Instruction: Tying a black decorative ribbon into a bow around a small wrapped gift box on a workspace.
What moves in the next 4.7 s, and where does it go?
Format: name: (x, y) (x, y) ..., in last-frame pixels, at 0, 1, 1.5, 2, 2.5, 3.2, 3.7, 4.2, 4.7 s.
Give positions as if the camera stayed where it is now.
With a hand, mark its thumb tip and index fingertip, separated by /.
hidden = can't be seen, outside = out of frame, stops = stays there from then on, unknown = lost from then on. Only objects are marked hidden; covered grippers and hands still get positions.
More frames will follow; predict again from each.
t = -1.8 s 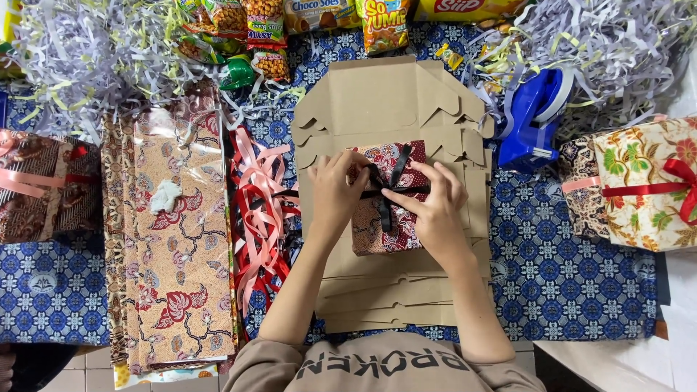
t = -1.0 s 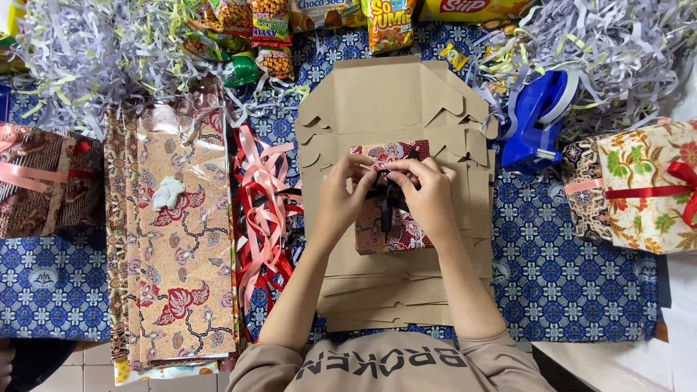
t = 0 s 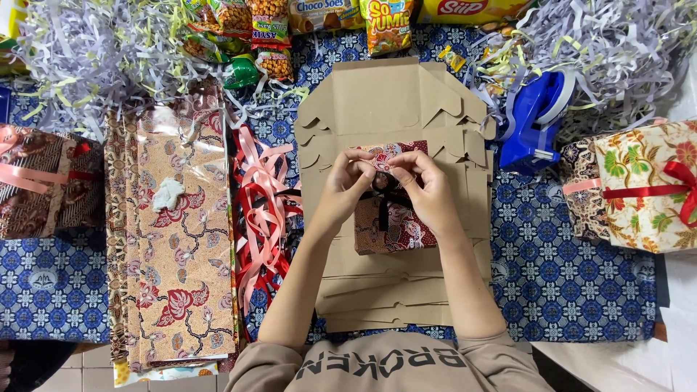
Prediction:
left hand: (374, 171)/(372, 155) (358, 176)/(368, 159) (362, 173)/(364, 155) (369, 200)/(372, 193) (387, 220)/(367, 195) (390, 224)/(375, 202) (378, 220)/(363, 204) (366, 218)/(365, 207) (391, 218)/(381, 203)
right hand: (393, 167)/(388, 161) (418, 197)/(398, 189) (410, 191)/(385, 180) (399, 204)/(405, 201) (404, 190)/(385, 184) (382, 197)/(391, 196) (383, 190)/(393, 193) (386, 216)/(391, 208) (394, 206)/(393, 207)

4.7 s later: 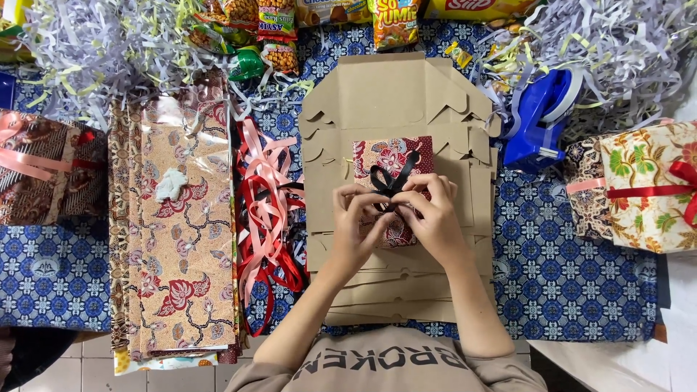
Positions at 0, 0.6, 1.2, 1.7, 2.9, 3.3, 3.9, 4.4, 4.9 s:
left hand: (393, 213)/(385, 197) (390, 210)/(386, 200) (368, 199)/(378, 207) (358, 222)/(376, 228) (386, 203)/(389, 186) (383, 185)/(387, 179) (397, 197)/(386, 172) (383, 189)/(384, 179) (389, 192)/(389, 186)
right hand: (397, 201)/(396, 202) (400, 198)/(394, 188) (400, 202)/(399, 206) (439, 189)/(396, 170) (393, 205)/(393, 196) (406, 192)/(407, 169) (404, 181)/(406, 171) (401, 181)/(402, 173) (407, 177)/(404, 169)

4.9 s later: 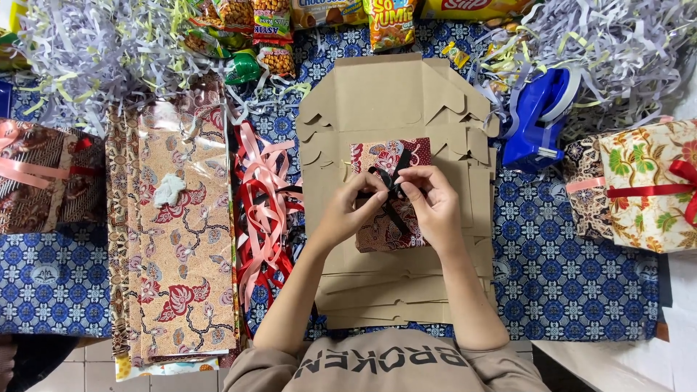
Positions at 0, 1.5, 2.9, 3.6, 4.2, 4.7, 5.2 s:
left hand: (387, 195)/(387, 189) (392, 199)/(384, 198) (351, 188)/(355, 187) (372, 177)/(368, 175) (372, 177)/(373, 167) (381, 201)/(382, 200) (374, 194)/(381, 187)
right hand: (405, 180)/(402, 171) (398, 189)/(397, 196) (381, 188)/(392, 182) (396, 180)/(389, 179) (401, 213)/(400, 199) (403, 197)/(404, 199) (388, 210)/(398, 196)

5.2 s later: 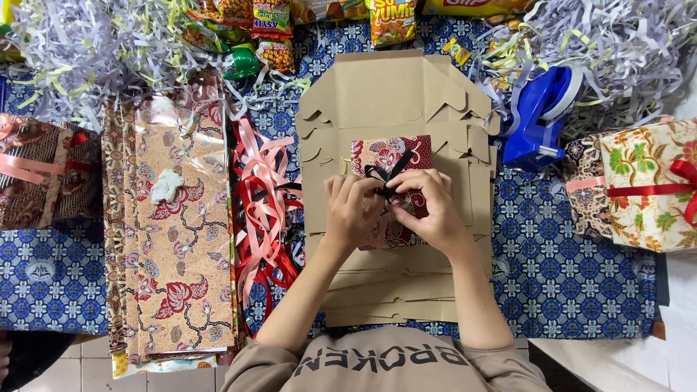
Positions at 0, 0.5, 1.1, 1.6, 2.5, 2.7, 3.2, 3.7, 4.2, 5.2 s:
red and beige batik-wrapped gift box: (392, 193) (392, 193) (392, 193) (392, 193) (392, 193) (392, 193) (392, 193) (392, 193) (392, 193) (427, 192)
black ribbon: (388, 191) (387, 188) (388, 198) (387, 194) (391, 197) (391, 198) (391, 195) (392, 194) (389, 195) (422, 194)
left hand: (374, 191)/(382, 183) (369, 186)/(371, 194) (373, 237)/(383, 224) (381, 232)/(374, 223) (379, 224)/(371, 222) (383, 227)/(375, 227) (353, 211)/(345, 189) (380, 223)/(388, 192) (370, 234)/(346, 196) (381, 246)/(389, 222)
right hand: (388, 207)/(398, 193) (403, 185)/(400, 193) (413, 196)/(403, 196) (428, 187)/(391, 189) (438, 203)/(426, 203) (438, 197)/(427, 198) (451, 193)/(438, 185) (400, 204)/(399, 180) (452, 211)/(447, 188) (462, 224)/(473, 202)

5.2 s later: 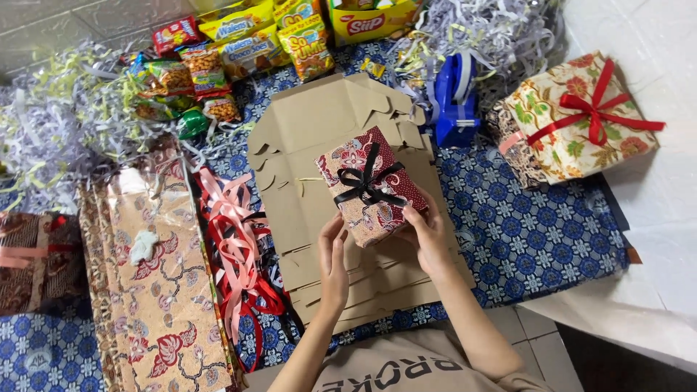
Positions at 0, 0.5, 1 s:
red and beige batik-wrapped gift box: (372, 186) (530, 245) (600, 248)
black ribbon: (366, 187) (531, 243) (602, 243)
left hand: (336, 239)/(340, 218) (369, 221)/(379, 214) (385, 219)/(392, 212)
right hand: (407, 205)/(416, 185) (576, 268)/(573, 248) (640, 289)/(643, 290)

